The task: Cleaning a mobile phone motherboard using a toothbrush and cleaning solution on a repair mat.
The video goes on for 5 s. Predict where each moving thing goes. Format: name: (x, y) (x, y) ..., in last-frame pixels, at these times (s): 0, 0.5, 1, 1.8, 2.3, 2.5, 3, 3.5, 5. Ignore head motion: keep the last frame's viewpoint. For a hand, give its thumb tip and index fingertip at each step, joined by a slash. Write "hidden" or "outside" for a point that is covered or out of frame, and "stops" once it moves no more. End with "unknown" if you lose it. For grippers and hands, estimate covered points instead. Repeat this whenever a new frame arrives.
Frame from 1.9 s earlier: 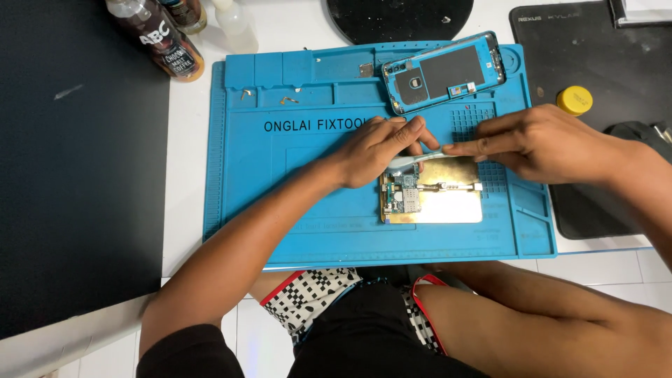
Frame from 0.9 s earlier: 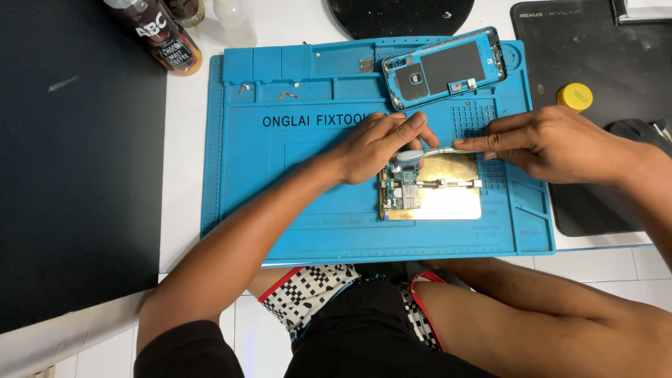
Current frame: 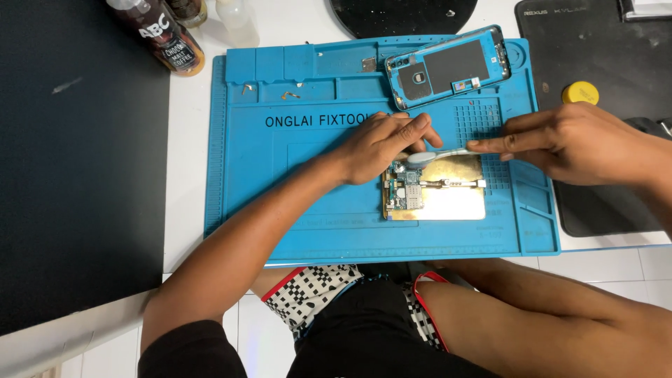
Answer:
pale blue-grey toothbrush: (460, 151) (465, 154) (467, 158) (454, 159) (446, 161) (445, 161) (440, 168) (445, 148) (435, 191)
right hand: (524, 147)/(472, 143) (525, 152)/(479, 150) (522, 159)/(479, 152) (531, 154)/(469, 154) (520, 157)/(454, 156) (512, 159)/(454, 156) (522, 166)/(451, 164) (516, 154)/(459, 141) (496, 194)/(451, 188)

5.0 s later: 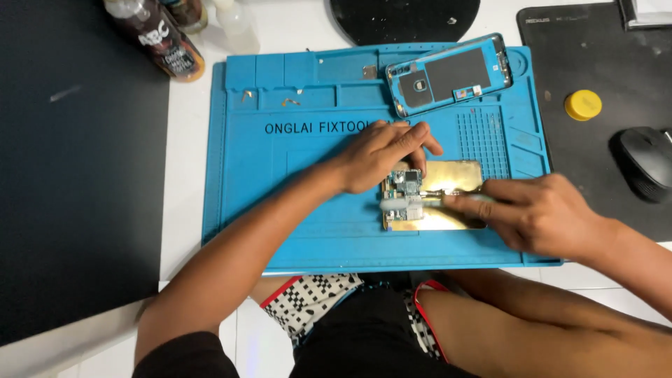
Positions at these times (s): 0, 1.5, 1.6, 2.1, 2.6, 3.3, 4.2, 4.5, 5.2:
pale blue-grey toothbrush: (436, 201) (434, 193) (426, 209) (429, 207) (433, 205) (458, 181) (446, 206) (442, 212) (449, 191)
right hand: (497, 205)/(452, 198) (495, 202)/(452, 187) (484, 214)/(440, 206) (491, 205)/(444, 202) (494, 209)/(449, 200) (505, 203)/(478, 179) (503, 217)/(461, 202) (490, 227)/(454, 207) (502, 204)/(466, 187)

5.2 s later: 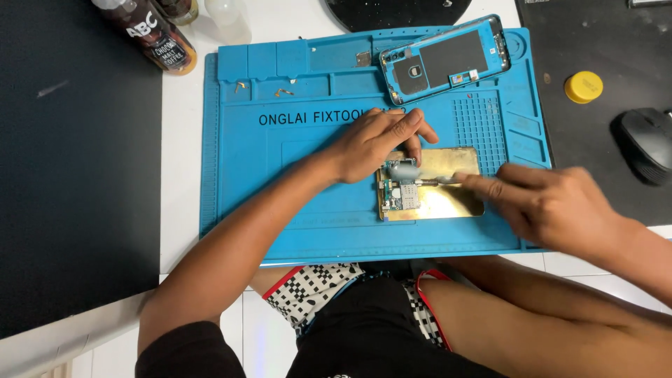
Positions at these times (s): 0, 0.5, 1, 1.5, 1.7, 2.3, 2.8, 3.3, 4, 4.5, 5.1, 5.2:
pale blue-grey toothbrush: (446, 178) (440, 191) (440, 197) (436, 203) (445, 183) (437, 198) (443, 185) (447, 174) (440, 199) (443, 182) (447, 175) (437, 200)
right hand: (500, 190)/(464, 173) (500, 200)/(456, 185) (492, 211)/(453, 192) (483, 223)/(447, 198) (497, 198)/(462, 179) (482, 216)/(447, 193) (497, 204)/(458, 182) (500, 192)/(465, 171) (483, 220)/(447, 194) (494, 202)/(457, 178) (499, 193)/(465, 172) (482, 221)/(445, 195)

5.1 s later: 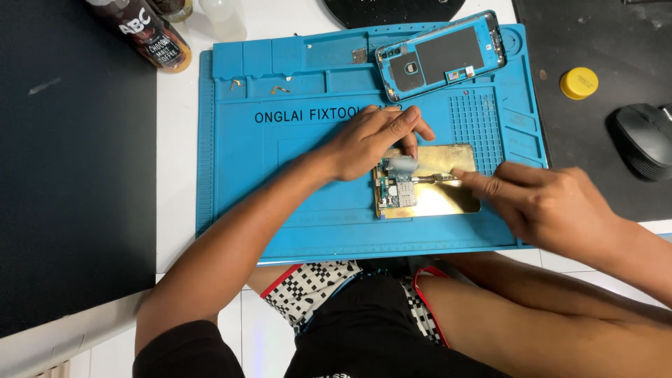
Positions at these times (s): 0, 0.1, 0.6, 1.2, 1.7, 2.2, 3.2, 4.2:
pale blue-grey toothbrush: (444, 173) (434, 198) (447, 170) (449, 163) (437, 189) (435, 191) (446, 164) (435, 187)
right hand: (495, 191)/(462, 170) (479, 219)/(442, 193) (496, 190)/(463, 167) (501, 183)/(466, 161) (483, 205)/(448, 181) (478, 215)/(444, 186) (497, 185)/(464, 162) (477, 212)/(445, 183)

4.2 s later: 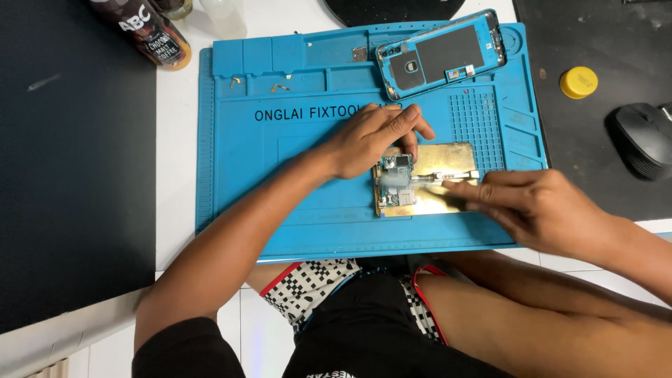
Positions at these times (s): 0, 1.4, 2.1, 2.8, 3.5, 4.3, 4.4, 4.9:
pale blue-grey toothbrush: (436, 185) (441, 175) (439, 182) (447, 162) (434, 191) (434, 194) (446, 166) (440, 179)
right hand: (478, 210)/(446, 181) (495, 190)/(457, 170) (484, 206)/(450, 175) (501, 184)/(463, 162) (479, 211)/(444, 184) (481, 213)/(443, 188) (494, 187)/(463, 164) (488, 199)/(454, 174)

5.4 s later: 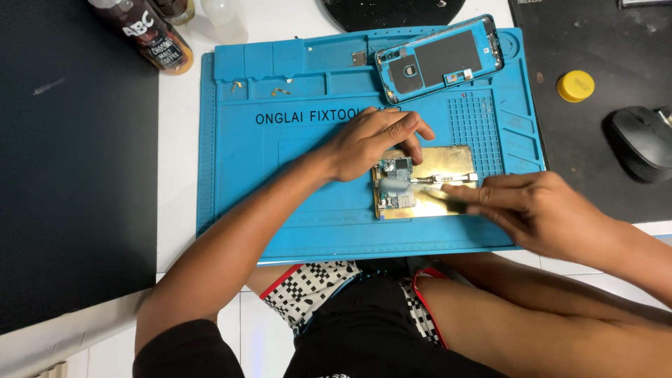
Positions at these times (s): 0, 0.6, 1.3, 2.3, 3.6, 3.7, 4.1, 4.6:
pale blue-grey toothbrush: (436, 191) (443, 166) (433, 193) (441, 175) (432, 198) (440, 172) (438, 178) (445, 164)
left hand: (416, 118)/(433, 146) (416, 120)/(428, 153) (417, 120)/(431, 146) (417, 123)/(432, 149) (418, 123)/(427, 157) (419, 123)/(424, 158) (419, 123)/(421, 163) (417, 123)/(430, 149)
right hand: (476, 215)/(444, 184) (492, 193)/(457, 176) (474, 214)/(441, 188) (493, 190)/(458, 171) (471, 221)/(441, 194) (492, 190)/(457, 170) (492, 192)/(454, 176) (497, 182)/(461, 163)

